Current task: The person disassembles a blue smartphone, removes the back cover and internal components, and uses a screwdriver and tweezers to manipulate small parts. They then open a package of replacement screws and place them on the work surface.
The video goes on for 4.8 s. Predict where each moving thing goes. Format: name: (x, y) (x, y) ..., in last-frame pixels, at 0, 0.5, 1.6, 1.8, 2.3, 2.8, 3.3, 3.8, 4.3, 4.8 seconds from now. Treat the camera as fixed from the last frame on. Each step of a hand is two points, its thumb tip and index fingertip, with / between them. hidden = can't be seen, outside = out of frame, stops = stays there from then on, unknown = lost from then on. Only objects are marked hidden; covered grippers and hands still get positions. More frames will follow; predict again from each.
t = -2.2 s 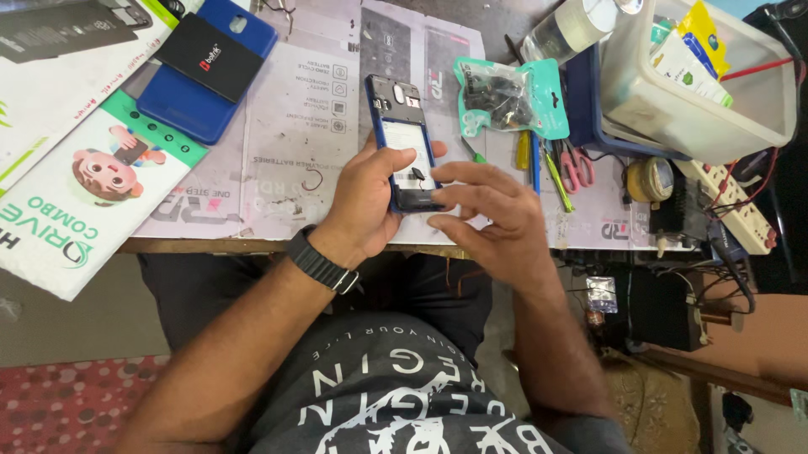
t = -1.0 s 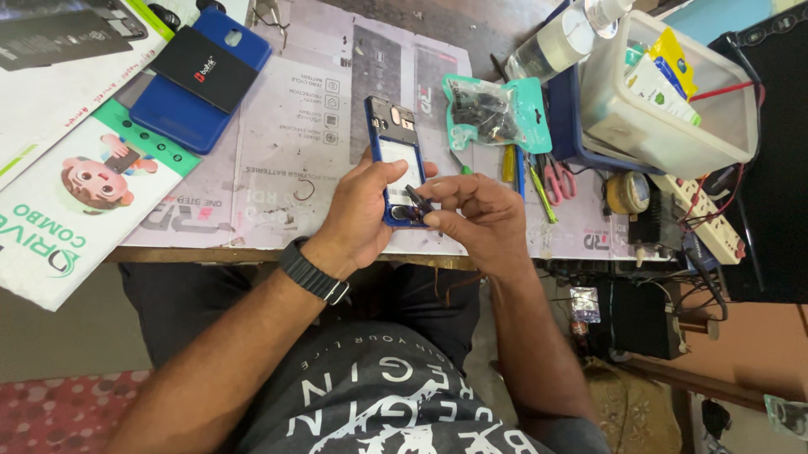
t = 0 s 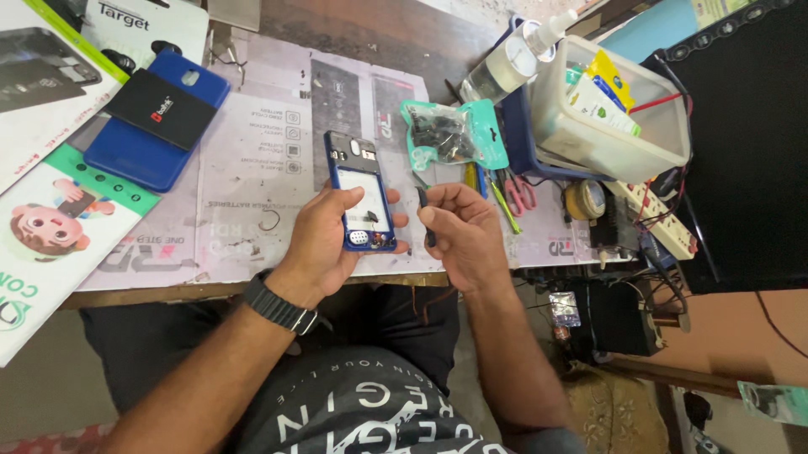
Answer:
blue smartphone with open back: (360, 190) (356, 198) (331, 189) (330, 191) (327, 193) stops
black plastic bottom cover piece: (427, 217) (395, 228) (407, 254) (402, 248) hidden hidden hidden hidden hidden hidden
small oval phone speaker: (359, 236) (357, 247) (334, 250) (332, 250) (333, 256) hidden hidden hidden hidden hidden
left hand: (354, 191)/(376, 175) (348, 190)/(375, 186) (320, 192)/(348, 174) (320, 195)/(346, 175) (318, 200)/(343, 179) (318, 202)/(341, 180) (318, 200)/(341, 178) (318, 201)/(339, 179) (318, 202)/(346, 183) (318, 202)/(344, 184)
right hand: (427, 210)/(430, 196) (398, 250)/(403, 226) (407, 266)/(410, 244) (403, 258)/(403, 241) (346, 267)/(344, 244) (339, 261)/(338, 245) (334, 261)/(335, 247) (336, 261)/(338, 245) (342, 272)/(336, 248) (336, 272)/(337, 248)

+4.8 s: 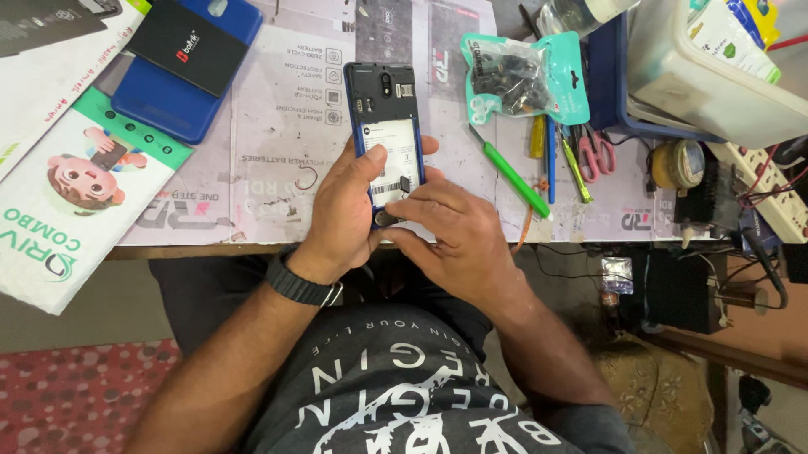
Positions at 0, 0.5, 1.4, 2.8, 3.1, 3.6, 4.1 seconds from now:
black plastic bottom cover piece: hidden hidden (467, 208) (418, 219) (389, 215) stops
left hand: (374, 148)/(406, 127) (371, 147)/(405, 126) (370, 146)/(404, 127) (360, 135)/(414, 132) (358, 133)/(409, 134) (359, 136)/(405, 130) (362, 141)/(405, 130)
right hand: (388, 232)/(392, 206) (385, 227)/(387, 207) (390, 238)/(387, 214) (436, 234)/(438, 218) (408, 225)/(404, 215) stops

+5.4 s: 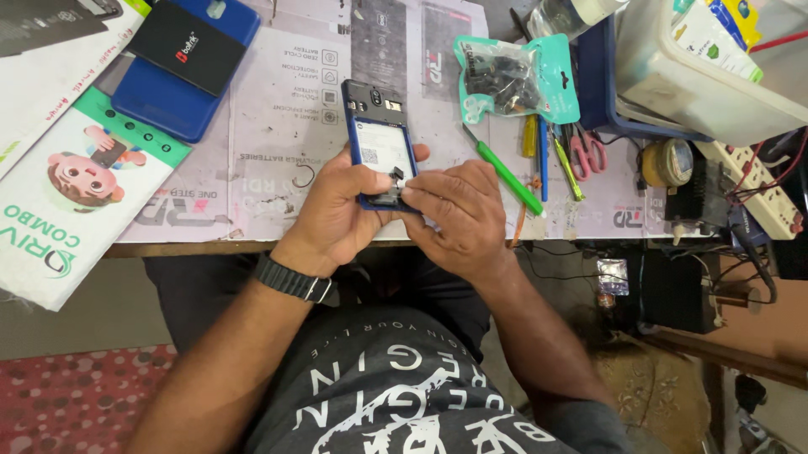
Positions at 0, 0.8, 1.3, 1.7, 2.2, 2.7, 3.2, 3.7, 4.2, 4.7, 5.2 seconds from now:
black plastic bottom cover piece: (385, 198) (395, 197) (396, 208) (392, 204) (399, 196) (393, 202) (491, 177) (468, 181) stops
left hand: (381, 176)/(403, 133) (382, 171)/(413, 143) (385, 178)/(417, 150) (376, 173)/(408, 148) (379, 171)/(400, 135) (366, 148)/(404, 140) (354, 142)/(407, 140) (359, 142)/(415, 138) (358, 142)/(412, 145) stops
right hand: (402, 206)/(409, 194) (410, 207)/(415, 198) (426, 209)/(434, 183) (420, 215)/(429, 186) (400, 214)/(418, 210) (416, 221)/(421, 208) (504, 193)/(511, 180) (417, 234)/(442, 225) (405, 231)/(438, 211) (485, 198)/(498, 174) (471, 208)/(472, 193)

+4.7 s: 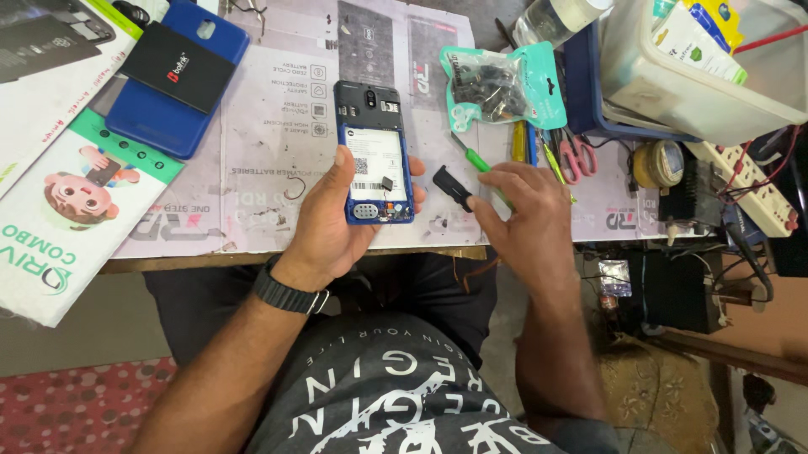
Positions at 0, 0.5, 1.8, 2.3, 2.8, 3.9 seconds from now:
black plastic bottom cover piece: (454, 188) (455, 187) (381, 213) (384, 214) (384, 214) (385, 207)
right hand: (474, 200)/(485, 176) (462, 210)/(462, 196) (411, 227)/(400, 213) (409, 226)/(401, 214) (410, 229)/(400, 216) (408, 218)/(409, 200)

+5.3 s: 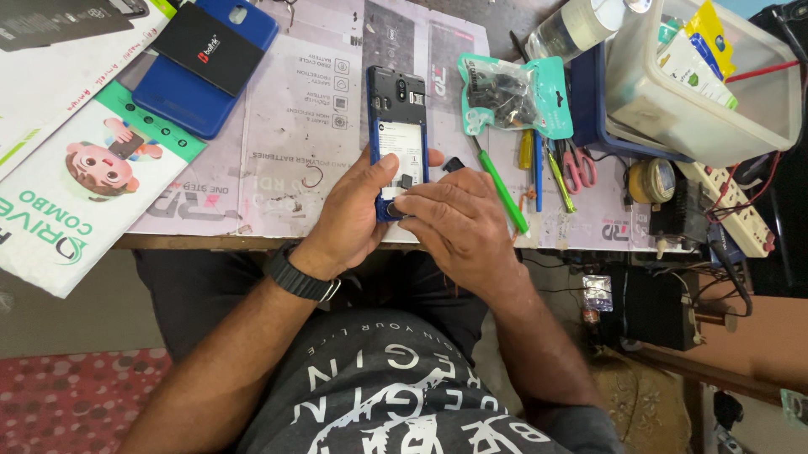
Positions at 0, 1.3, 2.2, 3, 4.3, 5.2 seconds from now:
small oval phone speaker: (394, 209) (389, 207) (391, 205) (418, 206) (415, 215) hidden
left hand: (388, 155)/(416, 140) (377, 151)/(413, 139) (384, 154)/(416, 143) (385, 153)/(421, 146) (371, 165)/(413, 143) (378, 169)/(404, 138)
right hand: (402, 224)/(401, 201) (401, 223)/(386, 208) (397, 211)/(396, 196) (434, 208)/(435, 195) (426, 221)/(429, 209) (395, 230)/(397, 210)

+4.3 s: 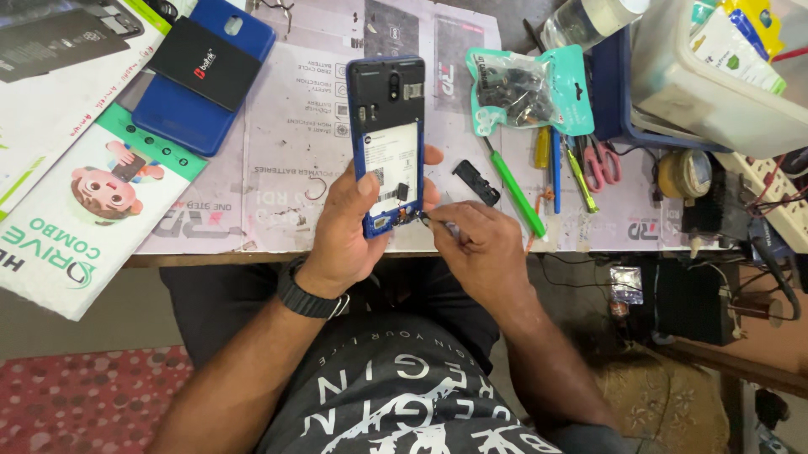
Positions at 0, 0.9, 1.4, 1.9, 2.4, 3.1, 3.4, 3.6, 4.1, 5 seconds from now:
blue smartphone with open back: (388, 145) (388, 144) (382, 145) (387, 152) (400, 160) (384, 147) (391, 135) (397, 135) (410, 142) (397, 144)
metal tweezers: hidden hidden hidden hidden hidden hidden hidden (610, 154) (614, 158) (656, 154)
left hand: (367, 173)/(416, 145) (376, 176)/(406, 140) (369, 168)/(403, 145) (363, 173)/(415, 152) (370, 181)/(428, 162) (365, 166)/(416, 144) (359, 147)/(410, 128) (369, 147)/(414, 128) (381, 148)/(422, 128) (359, 152)/(423, 139)
right hand: (433, 225)/(435, 212) (398, 238)/(399, 218) (392, 236)/(389, 216) (396, 253)/(389, 235) (393, 260)/(397, 247) (455, 241)/(463, 238) (623, 197)/(635, 188) (631, 196)/(638, 188) (612, 188)/(620, 179) (623, 203)/(642, 159)

